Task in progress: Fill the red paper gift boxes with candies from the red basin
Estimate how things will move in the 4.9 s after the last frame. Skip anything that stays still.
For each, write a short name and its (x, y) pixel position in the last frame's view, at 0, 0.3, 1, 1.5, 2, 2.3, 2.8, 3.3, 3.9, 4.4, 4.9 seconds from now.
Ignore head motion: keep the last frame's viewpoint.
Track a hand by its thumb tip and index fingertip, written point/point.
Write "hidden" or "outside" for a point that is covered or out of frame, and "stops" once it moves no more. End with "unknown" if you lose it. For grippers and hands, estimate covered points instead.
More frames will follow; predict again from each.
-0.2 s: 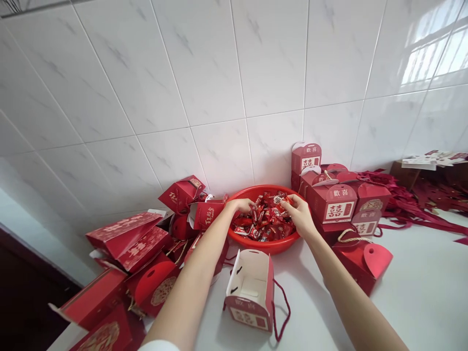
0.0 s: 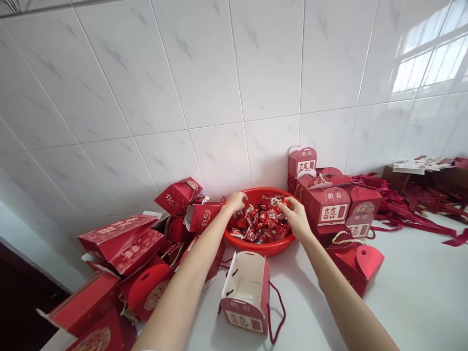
red gift box with white double-happiness label: (246, 294) (246, 294) (246, 294) (246, 294) (246, 294) (246, 294) (246, 294) (249, 306) (253, 304) (255, 301) (248, 311)
handful of red wrapped candies: (279, 203) (280, 203) (280, 206) (274, 210) (269, 211) (263, 228) (249, 257) (249, 258) hidden hidden hidden
left hand: (251, 204)/(250, 203) (260, 222)/(260, 213) (259, 222)/(259, 202) (261, 220)/(261, 204) (252, 207)/(258, 209) (246, 230)/(256, 237) (235, 265)/(237, 273) (228, 278)/(243, 271) (244, 302)/(249, 270) (259, 302)/(253, 262) (251, 308)/(236, 300)
right hand: (276, 200)/(281, 204) (276, 200)/(281, 204) (275, 202)/(278, 203) (270, 208)/(273, 209) (260, 209)/(267, 209) (252, 230)/(256, 228) (242, 258)/(245, 263) (241, 258)/(241, 266) (258, 295)/(269, 282) (270, 302)/(276, 286) (273, 320)/(276, 305)

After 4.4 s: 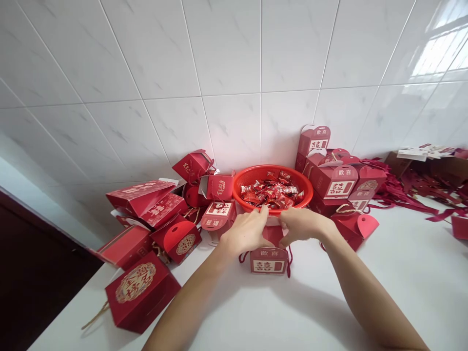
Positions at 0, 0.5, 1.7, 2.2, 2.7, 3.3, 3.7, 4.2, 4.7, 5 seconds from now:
red gift box with white double-happiness label: (268, 250) (265, 255) (265, 243) (283, 237) (421, 189) (375, 208) (379, 215) outside stops
closed red gift box with tan cord: (355, 228) (355, 228) (355, 228) (355, 228) (355, 228) (355, 228) (355, 228) (355, 228) (340, 222) (353, 227)
left hand: (274, 249)/(267, 221) (272, 249)/(256, 246) (268, 223)/(261, 216) (284, 220)/(289, 197) (278, 220)/(282, 212) (275, 224)/(281, 213) (266, 217)/(272, 208) (266, 219)/(272, 209) (266, 221)/(273, 211) (243, 196)/(248, 188)
right hand: (283, 249)/(287, 238) (290, 257)/(287, 252) (269, 217)/(274, 216) (289, 198)/(295, 211) outside/(459, 148) (379, 186)/(375, 190) (370, 193)/(382, 188) (345, 233)/(351, 209) (328, 219)/(344, 205) (308, 220)/(311, 208)

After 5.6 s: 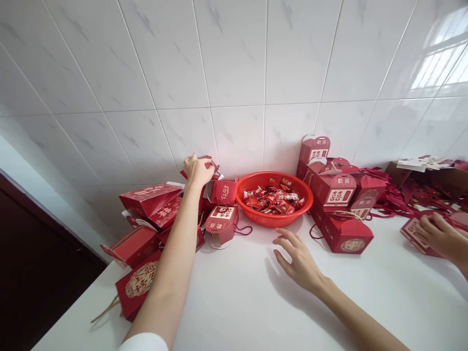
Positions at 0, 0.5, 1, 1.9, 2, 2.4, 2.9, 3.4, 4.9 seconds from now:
red gift box with round gold emblem: (201, 171) (212, 160) (280, 237) (279, 250) (282, 262) (279, 267) (273, 253) stops
handful of red wrapped candies: hidden hidden hidden hidden hidden hidden hidden (281, 202) (288, 183)
left hand: (211, 167)/(214, 164) (199, 146)/(196, 139) (287, 213)/(281, 204) (252, 234)/(275, 218) (253, 242)/(276, 224) (256, 252)/(271, 240) (258, 233)/(265, 220) (265, 216)/(269, 213) (266, 195)/(267, 184)
right hand: (278, 249)/(272, 245) (280, 246)/(274, 243) (293, 221)/(283, 217) (296, 244)/(294, 239) (300, 250)/(290, 242) (298, 247)/(290, 239) (288, 214)/(290, 216) (286, 213)/(278, 208) (284, 186)/(286, 183)

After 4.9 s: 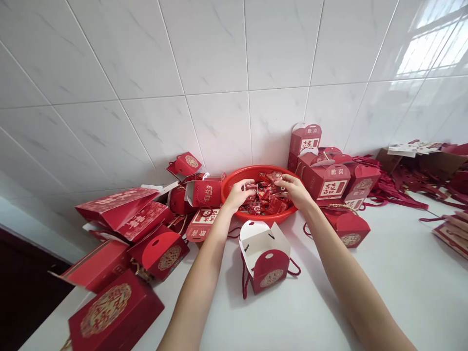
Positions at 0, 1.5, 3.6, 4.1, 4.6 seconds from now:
handful of red wrapped candies: (277, 179) (282, 178) (289, 177) stops
left hand: (255, 193)/(255, 181) (264, 213)/(273, 203) (283, 210)/(287, 207) (273, 205)/(281, 201) (282, 206)/(290, 202)
right hand: (274, 183)/(275, 180) (280, 181)/(285, 176) (290, 173)/(298, 172) stops

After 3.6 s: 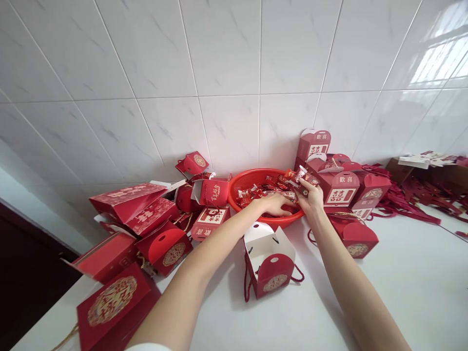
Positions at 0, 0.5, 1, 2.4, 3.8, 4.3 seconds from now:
red gift box with round gold emblem: (270, 261) (270, 261) (270, 261) (270, 261) (267, 251) (264, 259)
handful of red wrapped candies: (295, 181) (297, 182) (297, 180) (298, 181) (274, 206) (263, 220)
left hand: (288, 214)/(293, 211) (278, 208)/(286, 205) (287, 210)/(295, 207) (284, 212)/(282, 210) (247, 234)/(256, 227) (264, 275)/(261, 238)
right hand: (297, 178)/(306, 177) (297, 177)/(305, 176) (297, 178)/(305, 176) (294, 178)/(301, 176) (273, 216)/(267, 214) (257, 219)/(261, 221)

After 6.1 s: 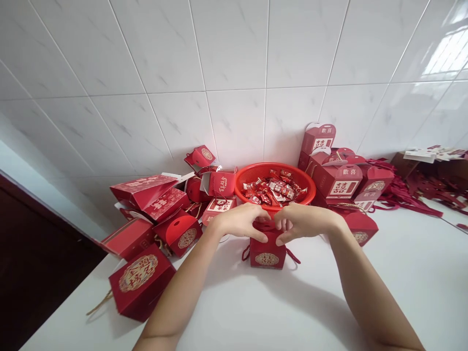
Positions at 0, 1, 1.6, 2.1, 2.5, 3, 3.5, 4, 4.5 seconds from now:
red gift box with round gold emblem: (268, 246) (265, 247) (264, 250) (279, 234) (288, 233) (331, 199) (422, 215) (380, 211) (385, 210)
left hand: (268, 241)/(273, 228) (263, 245)/(262, 228) (272, 224)/(270, 212) (289, 224)/(290, 191) (291, 222)/(293, 183) (279, 199)/(283, 181) (270, 200)/(271, 195) (269, 201)/(271, 200) (268, 203)/(271, 201)
right hand: (278, 244)/(283, 237) (282, 238)/(283, 226) (276, 205)/(280, 198) (273, 207)/(278, 195) (286, 205)/(283, 197) (361, 159)/(367, 159) (424, 179)/(427, 176) (384, 187)/(391, 188) (391, 190)/(392, 190)

